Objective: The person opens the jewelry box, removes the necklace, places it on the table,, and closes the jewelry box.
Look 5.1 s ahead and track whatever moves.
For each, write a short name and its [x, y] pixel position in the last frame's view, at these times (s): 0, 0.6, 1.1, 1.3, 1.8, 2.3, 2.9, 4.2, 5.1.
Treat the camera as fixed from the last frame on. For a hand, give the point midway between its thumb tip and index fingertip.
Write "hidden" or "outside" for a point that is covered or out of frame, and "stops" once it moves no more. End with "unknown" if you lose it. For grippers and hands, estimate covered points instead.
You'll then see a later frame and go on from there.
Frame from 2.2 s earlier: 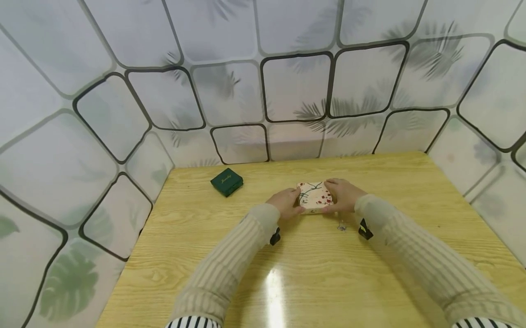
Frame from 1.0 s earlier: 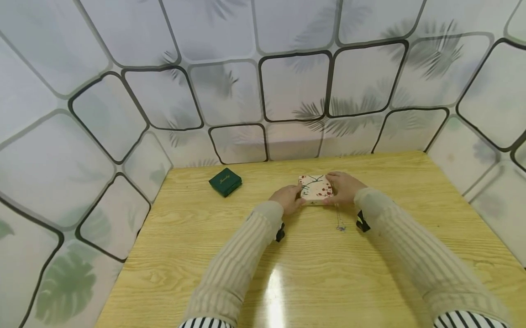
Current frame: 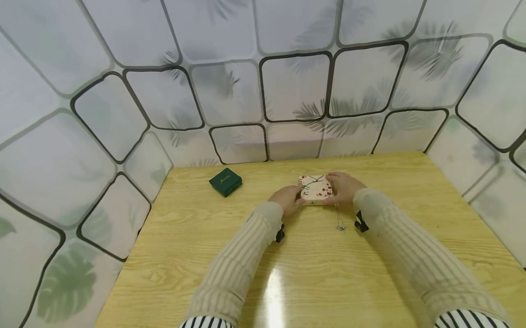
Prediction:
green jewelry box lid with gold lettering: [225, 180] [225, 180] [225, 180] [225, 180] [225, 180] [225, 180] [228, 179] [227, 184] [236, 192]
green jewelry box base with black insert: [228, 190] [228, 190] [228, 190] [228, 190] [228, 190] [228, 190] [235, 187] [236, 191] [243, 200]
right hand: [323, 188] [323, 189] [319, 188] [317, 186] [303, 186] [280, 191] [264, 193] [259, 198] [257, 200]

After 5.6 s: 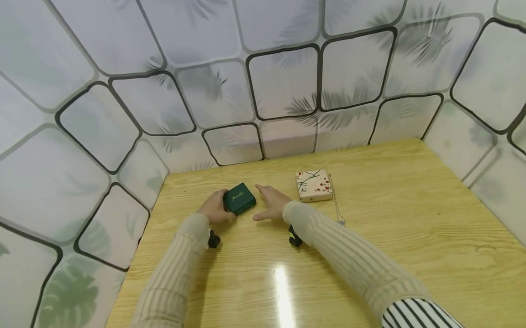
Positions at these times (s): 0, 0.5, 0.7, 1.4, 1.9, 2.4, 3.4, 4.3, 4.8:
green jewelry box lid with gold lettering: [238, 198] [250, 203] [252, 204] [255, 207] [257, 211] [261, 215] [273, 223] [286, 225] [287, 226]
green jewelry box base with black insert: [242, 207] [252, 214] [253, 215] [257, 219] [257, 223] [260, 229] [270, 239] [282, 241] [283, 242]
left hand: [233, 202] [243, 207] [245, 208] [248, 211] [250, 213] [255, 218] [267, 225] [278, 227] [281, 228]
right hand: [254, 200] [256, 202] [256, 203] [260, 206] [262, 209] [267, 214] [280, 222] [291, 225] [293, 225]

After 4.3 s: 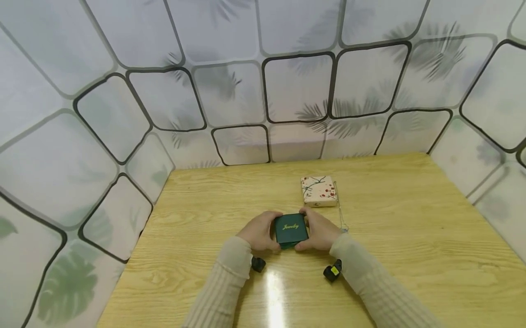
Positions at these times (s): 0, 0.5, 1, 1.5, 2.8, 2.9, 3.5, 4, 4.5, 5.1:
green jewelry box lid with gold lettering: [291, 228] [292, 228] [298, 232] [300, 232] [301, 233] [301, 233] [301, 232] [300, 232] stops
green jewelry box base with black insert: [291, 241] [293, 243] [298, 246] [300, 247] stops
right hand: [296, 228] [298, 229] [304, 231] [305, 233] stops

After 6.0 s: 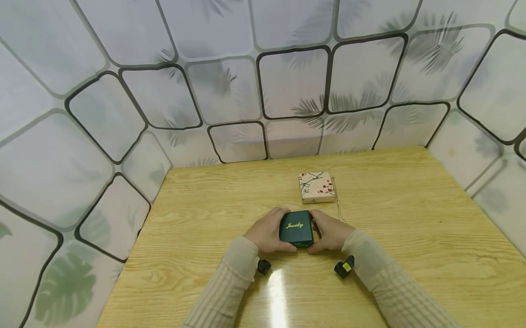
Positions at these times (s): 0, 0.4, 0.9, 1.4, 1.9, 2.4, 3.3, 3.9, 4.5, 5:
green jewelry box lid with gold lettering: [295, 226] [295, 226] [295, 226] [292, 227] [290, 228] [289, 228] [280, 226] [273, 223] [257, 219] [253, 218]
green jewelry box base with black insert: [300, 243] [299, 244] [301, 243] [302, 242] [302, 240] [305, 236] [301, 232] stops
left hand: [294, 228] [293, 228] [296, 228] [293, 229] [291, 229] [290, 229] [281, 228] [275, 225] [259, 222] [254, 221]

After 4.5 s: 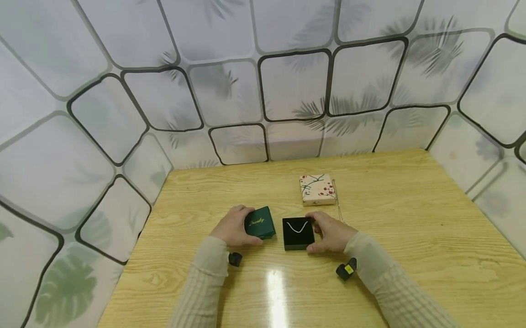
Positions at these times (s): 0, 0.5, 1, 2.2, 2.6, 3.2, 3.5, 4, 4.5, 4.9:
green jewelry box lid with gold lettering: [258, 221] [253, 220] [245, 219] [242, 219] [242, 219] [237, 220] stops
left hand: [260, 224] [255, 223] [245, 221] [241, 219] [243, 217] [273, 223] [279, 227] [284, 230] stops

